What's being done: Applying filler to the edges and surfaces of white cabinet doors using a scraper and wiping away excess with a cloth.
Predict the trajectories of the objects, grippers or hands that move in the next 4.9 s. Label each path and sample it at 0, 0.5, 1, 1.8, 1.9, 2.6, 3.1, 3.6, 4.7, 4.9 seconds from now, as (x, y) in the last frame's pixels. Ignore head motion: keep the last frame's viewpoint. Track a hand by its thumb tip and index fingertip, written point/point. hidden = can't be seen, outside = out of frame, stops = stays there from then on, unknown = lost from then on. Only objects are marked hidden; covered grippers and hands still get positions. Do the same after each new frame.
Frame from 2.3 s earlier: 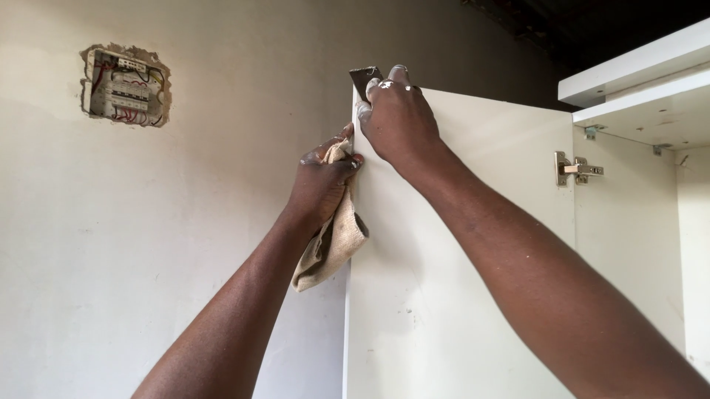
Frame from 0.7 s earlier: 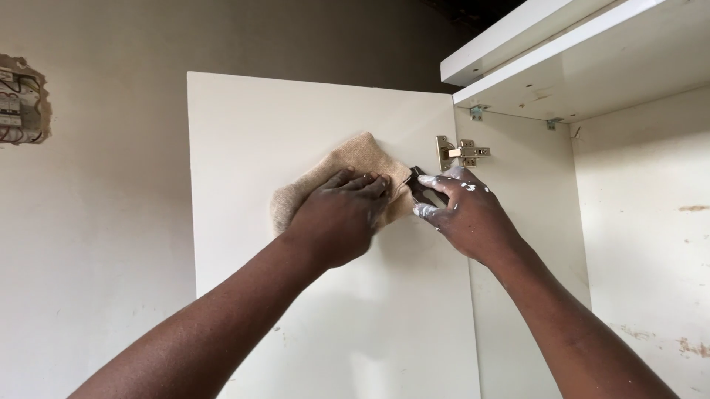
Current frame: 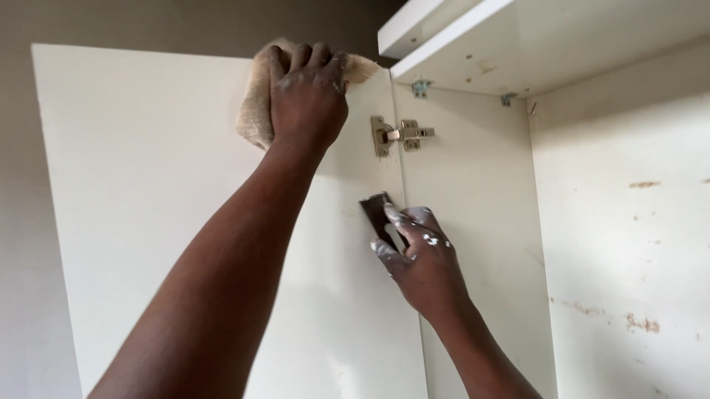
beige cloth: (266, 94) (291, 234) (285, 250) (296, 232) (298, 230) (362, 235) (280, 214) (261, 348) (315, 333) (321, 329)
flat slotted metal scraper: (385, 222) (420, 319) (404, 196) (401, 203) (403, 202) (465, 233) (428, 297) (394, 227) outside outside
left hand: (343, 82)/(342, 60) (326, 258)/(346, 228) (330, 271)/(338, 251) (338, 261)/(345, 236) (341, 260)/(347, 231) (403, 245)/(411, 226) (339, 230)/(333, 184) (310, 354)/(318, 311) (356, 353)/(386, 334) (361, 346)/(388, 328)
right hand: (380, 244)/(387, 210) (409, 323)/(421, 289) (390, 190)/(406, 182) (390, 195)/(404, 185) (390, 194)/(405, 183) (453, 216)/(478, 200) (413, 294)/(427, 263) (382, 232)/(398, 213) (439, 393)/outside (436, 372)/(440, 392)

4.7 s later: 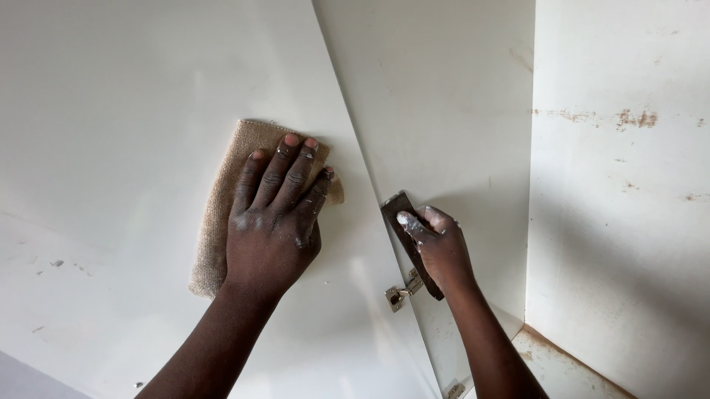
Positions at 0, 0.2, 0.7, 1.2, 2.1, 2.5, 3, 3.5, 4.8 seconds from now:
beige cloth: (244, 188) (248, 183) (242, 154) (228, 141) (236, 91) (237, 90) (234, 119) (293, 195) (281, 221)
flat slotted metal scraper: (412, 242) (409, 229) (405, 215) (389, 153) (360, 46) (357, 23) (370, 10) (308, 86) (300, 130)
left hand: (296, 199)/(328, 174) (300, 191)/(328, 168) (291, 155)/(317, 124) (276, 139)/(293, 78) (305, 79)/(310, 33) (314, 79)/(312, 36) (364, 77)/(326, 106) (313, 92)/(312, 103) (295, 124)/(308, 137)
right hand: (402, 216)/(402, 228) (397, 199)/(402, 215) (393, 183)/(398, 203) (373, 105)/(392, 136) outside/(345, 11) outside outside outside/(340, 21) (377, 116)/(381, 133)

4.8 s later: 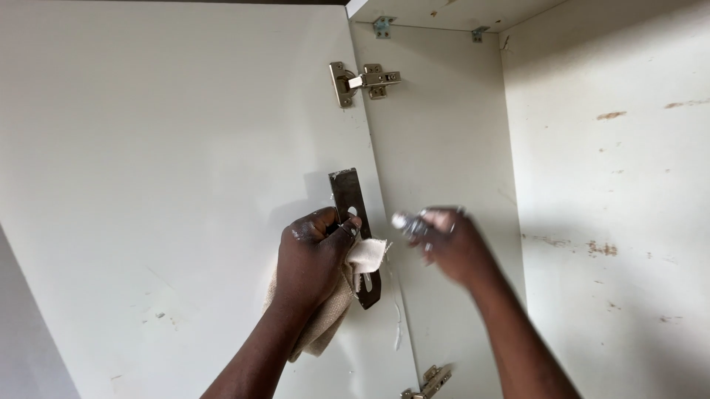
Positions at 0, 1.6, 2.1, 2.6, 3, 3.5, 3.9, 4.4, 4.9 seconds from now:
beige cloth: (331, 299) (287, 243) (264, 228) outside (325, 346) outside outside outside outside
flat slotted metal scraper: (355, 231) (379, 208) (448, 307) (488, 337) outside outside (428, 395) (421, 383) (415, 389)
left hand: (352, 226)/(359, 236) (318, 285)/(307, 248) (271, 251)/(268, 235) outside (307, 374)/(319, 353) outside outside outside outside
right hand: (409, 227)/(409, 239) (370, 224)/(379, 205) (449, 306)/(451, 272) (489, 334)/(486, 305) (458, 393)/outside outside (430, 377)/(430, 398) (427, 367)/(431, 390) (411, 369)/(417, 387)

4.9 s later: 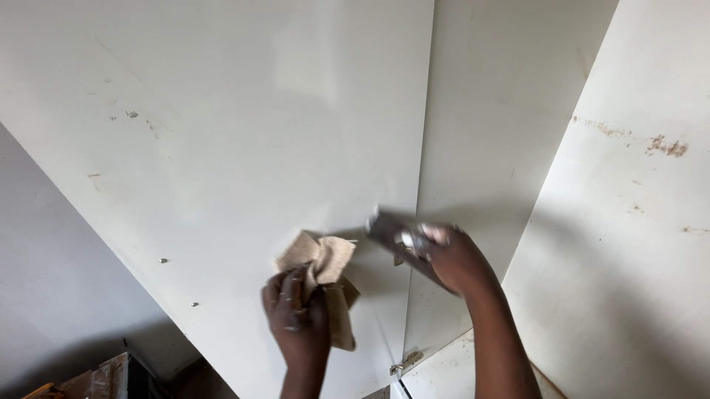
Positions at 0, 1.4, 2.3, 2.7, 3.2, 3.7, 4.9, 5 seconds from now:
beige cloth: (324, 266) (166, 338) (211, 331) (207, 340) (209, 327) (201, 301) (176, 292) (175, 285)
flat slotted metal scraper: (405, 244) (291, 357) (199, 341) (206, 340) (186, 310) (190, 336) (221, 347) (224, 347)
left hand: (316, 286)/(310, 265) (155, 355)/(148, 334) (218, 313)/(225, 290) (214, 318)/(221, 296) (215, 313)/(223, 290) (207, 291)/(215, 266) (177, 286)/(187, 260) (176, 278)/(181, 261)
right hand: (406, 226)/(407, 243) (293, 345)/(291, 348) (201, 319)/(193, 340) (204, 321)/(198, 336) (183, 287)/(176, 312) (194, 312)/(186, 334) (225, 330)/(221, 333) (227, 329)/(222, 342)

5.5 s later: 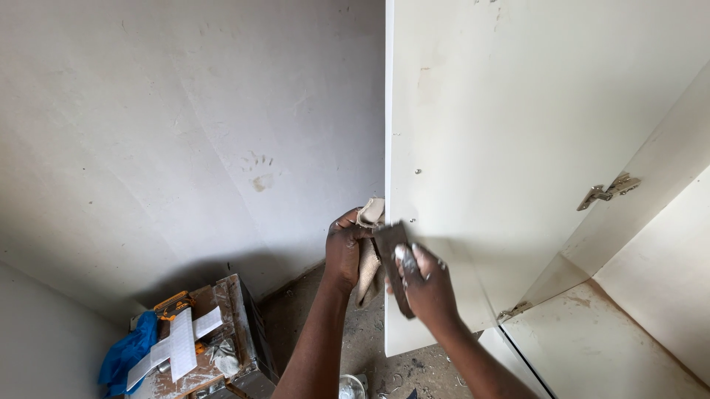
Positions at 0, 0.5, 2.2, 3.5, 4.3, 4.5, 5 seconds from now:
beige cloth: (369, 246) (373, 259) (442, 161) (350, 193) (345, 237) (378, 219) (394, 337)
flat slotted metal scraper: (396, 266) (393, 183) (527, 176) (453, 288) (466, 339) (473, 342) (491, 351)
left hand: (375, 236)/(379, 213) (374, 244)/(374, 237) (462, 190)/(487, 168) (356, 230)/(361, 214) (349, 279)/(355, 266) (396, 258)/(403, 254) (375, 324)/(377, 313)
right hand: (401, 250)/(393, 260) (400, 154)/(388, 179) (525, 190)/(538, 164) (454, 278)/(457, 284) (464, 326)/(463, 331) (472, 329)/(474, 336) (490, 347)/(491, 337)

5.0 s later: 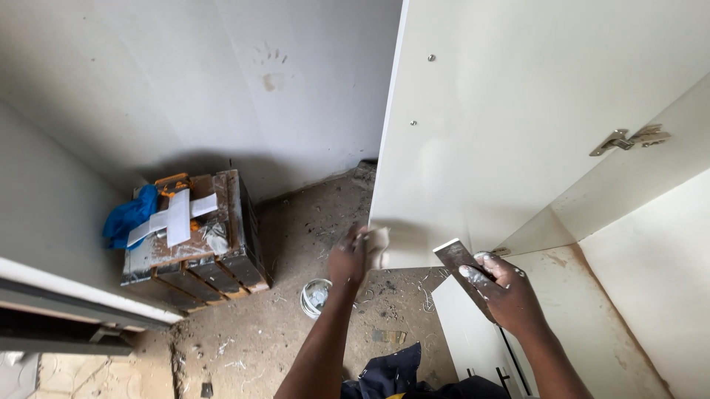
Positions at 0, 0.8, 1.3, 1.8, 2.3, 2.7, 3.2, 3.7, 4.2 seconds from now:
beige cloth: (376, 246) (394, 250) (348, 265) (360, 254) (358, 267) (359, 279) (352, 262) (351, 261) (354, 267)
flat slotted metal scraper: (466, 275) (447, 276) (415, 258) (395, 251) (396, 277) (385, 274) (370, 276) (366, 262) (375, 260)
left hand: (361, 230)/(365, 222) (385, 235)/(375, 203) (357, 275)/(353, 261) (364, 236)/(367, 236) (372, 270)/(367, 264) (360, 264)/(362, 263) (356, 253)/(358, 249) (359, 250)/(361, 249) (359, 256)/(362, 256)
right hand: (466, 270)/(469, 264) (446, 267)/(443, 273) (416, 248)/(414, 256) (396, 240)/(394, 249) (396, 275)/(403, 273) (385, 273)/(390, 270) (375, 270)/(372, 273) (373, 250)/(366, 256) (381, 256)/(386, 253)

